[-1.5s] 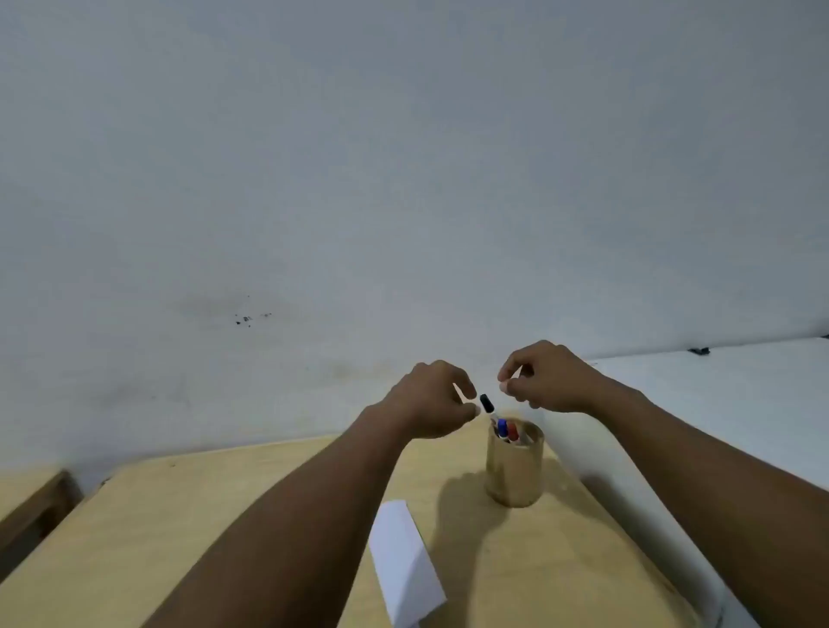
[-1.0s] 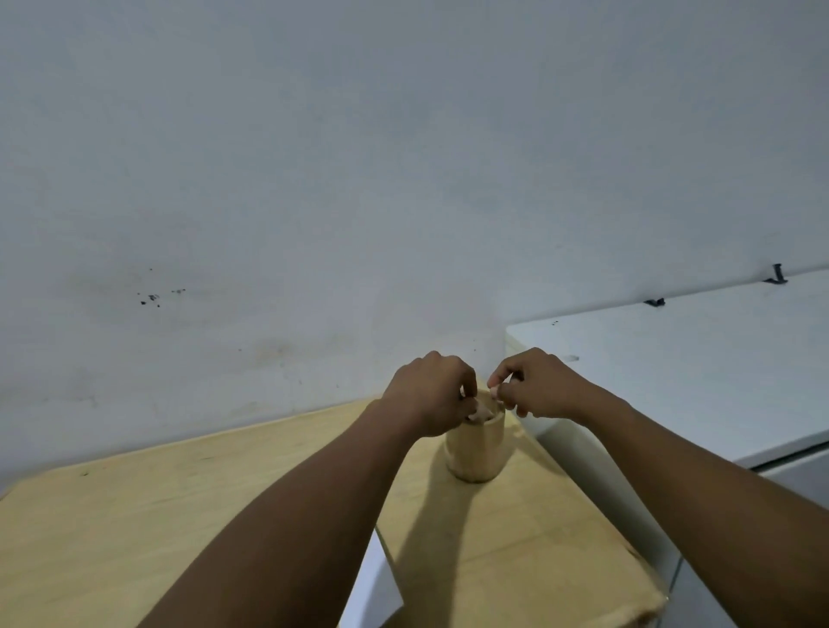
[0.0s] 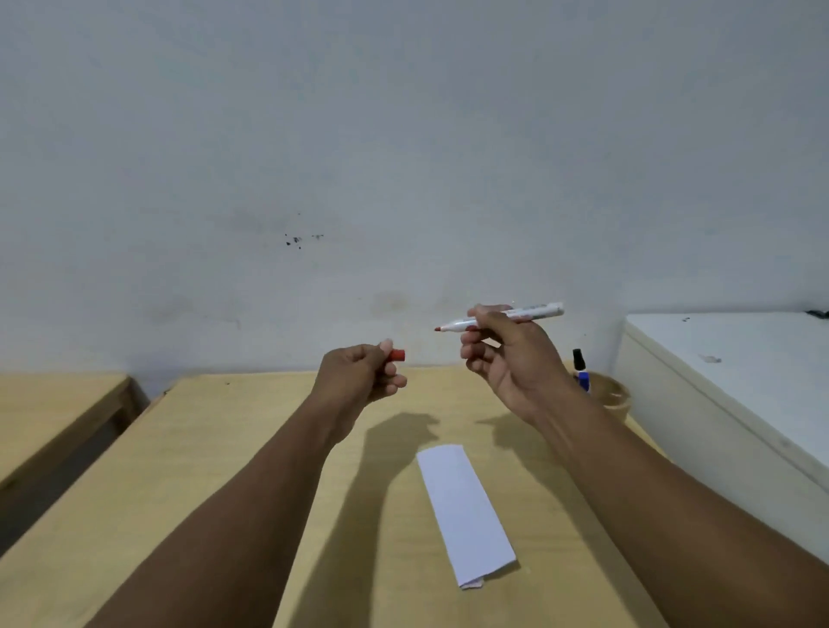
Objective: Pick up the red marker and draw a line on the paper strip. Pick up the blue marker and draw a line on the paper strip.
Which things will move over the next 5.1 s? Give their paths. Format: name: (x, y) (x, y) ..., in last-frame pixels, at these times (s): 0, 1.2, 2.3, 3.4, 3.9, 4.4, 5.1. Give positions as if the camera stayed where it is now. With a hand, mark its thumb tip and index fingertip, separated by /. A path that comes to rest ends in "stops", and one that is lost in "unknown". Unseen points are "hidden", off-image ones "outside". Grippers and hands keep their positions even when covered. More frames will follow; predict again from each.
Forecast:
red marker: (503, 317) (465, 422) (512, 345) (565, 326) (595, 391) (579, 386) (579, 386)
blue marker: (584, 383) (584, 383) (584, 383) (584, 383) (584, 383) (541, 360) (478, 327)
red marker cap: (395, 355) hidden (390, 411) (530, 309) (553, 342) (574, 374) (574, 374)
blue marker cap: (583, 381) (583, 381) (583, 381) (583, 381) (583, 381) (521, 353) (431, 313)
left hand: (389, 345)/(400, 366) (440, 491)/(397, 433) (398, 415)/(392, 420) (538, 301)/(531, 311) (607, 381)/(593, 367) (584, 357)/(567, 334) (431, 299)/(425, 312)
right hand: (474, 313)/(472, 318) (434, 438)/(436, 441) (485, 348)/(484, 358) (655, 293)/(639, 333) (643, 337)/(644, 355) (606, 326)/(605, 348) (479, 308)/(458, 331)

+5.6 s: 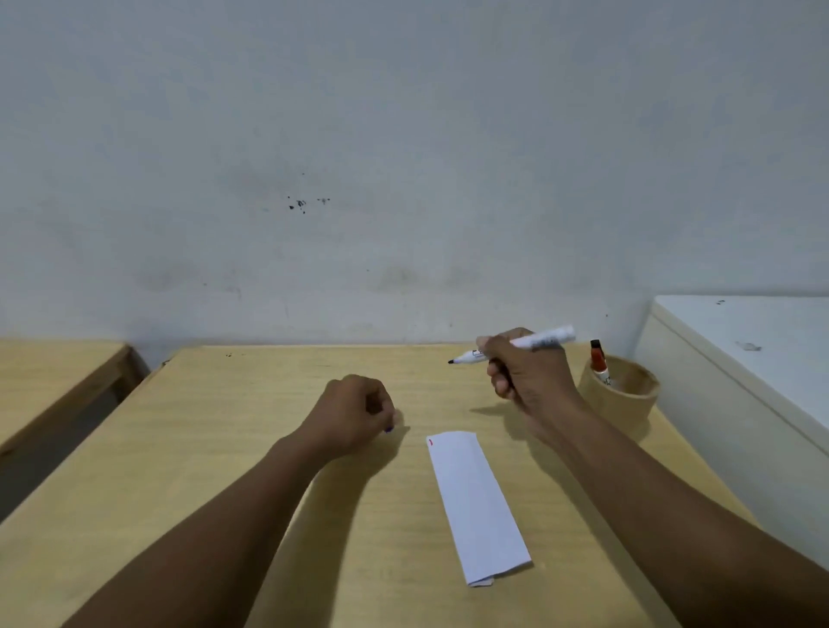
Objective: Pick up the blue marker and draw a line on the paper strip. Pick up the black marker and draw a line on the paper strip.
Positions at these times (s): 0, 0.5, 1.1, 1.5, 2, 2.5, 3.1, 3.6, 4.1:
blue marker: (513, 346) (488, 415) (479, 420) (491, 412) (564, 323) (627, 307) (620, 295) (620, 365) (599, 365)
blue marker cap: (390, 427) (394, 429) (413, 401) (426, 382) (441, 359) (554, 303) (567, 289) (615, 348) (598, 355)
left hand: (385, 417)/(388, 425) (435, 440)/(403, 423) (453, 482)/(410, 415) (451, 471)/(410, 409) (437, 352)/(440, 360) (558, 299)/(561, 303) (573, 283)/(574, 290) (639, 321)/(619, 325) (591, 348)/(603, 350)
right hand: (481, 344)/(493, 352) (442, 419)/(456, 422) (435, 425)/(453, 435) (449, 411)/(460, 423) (537, 316)/(524, 317) (605, 291)/(600, 301) (684, 257)/(644, 308) (693, 308)/(678, 339) (654, 316)/(645, 341)

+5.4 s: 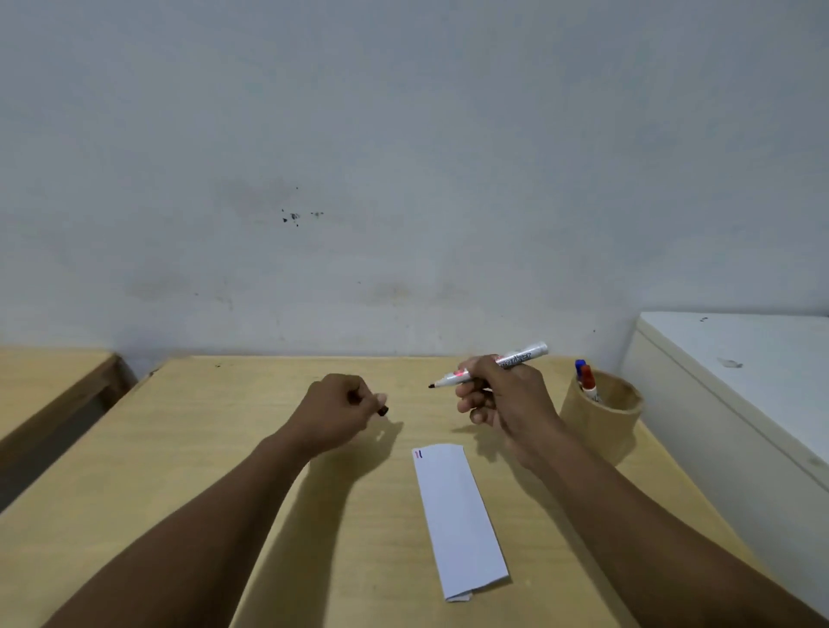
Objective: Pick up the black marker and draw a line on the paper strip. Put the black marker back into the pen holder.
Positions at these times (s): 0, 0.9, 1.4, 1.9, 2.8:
black marker: (490, 366) (466, 419) (485, 408) (559, 327) (634, 320)
black marker cap: (382, 409) (388, 445) (387, 442) (441, 351) (567, 316)
left hand: (383, 394)/(368, 415) (432, 484)/(394, 436) (432, 469)/(396, 430) (436, 351)/(436, 356) (563, 316)/(564, 325)
right hand: (465, 371)/(461, 377) (429, 430)/(440, 442) (452, 409)/(452, 425) (525, 324)/(519, 329) (593, 305)/(584, 324)

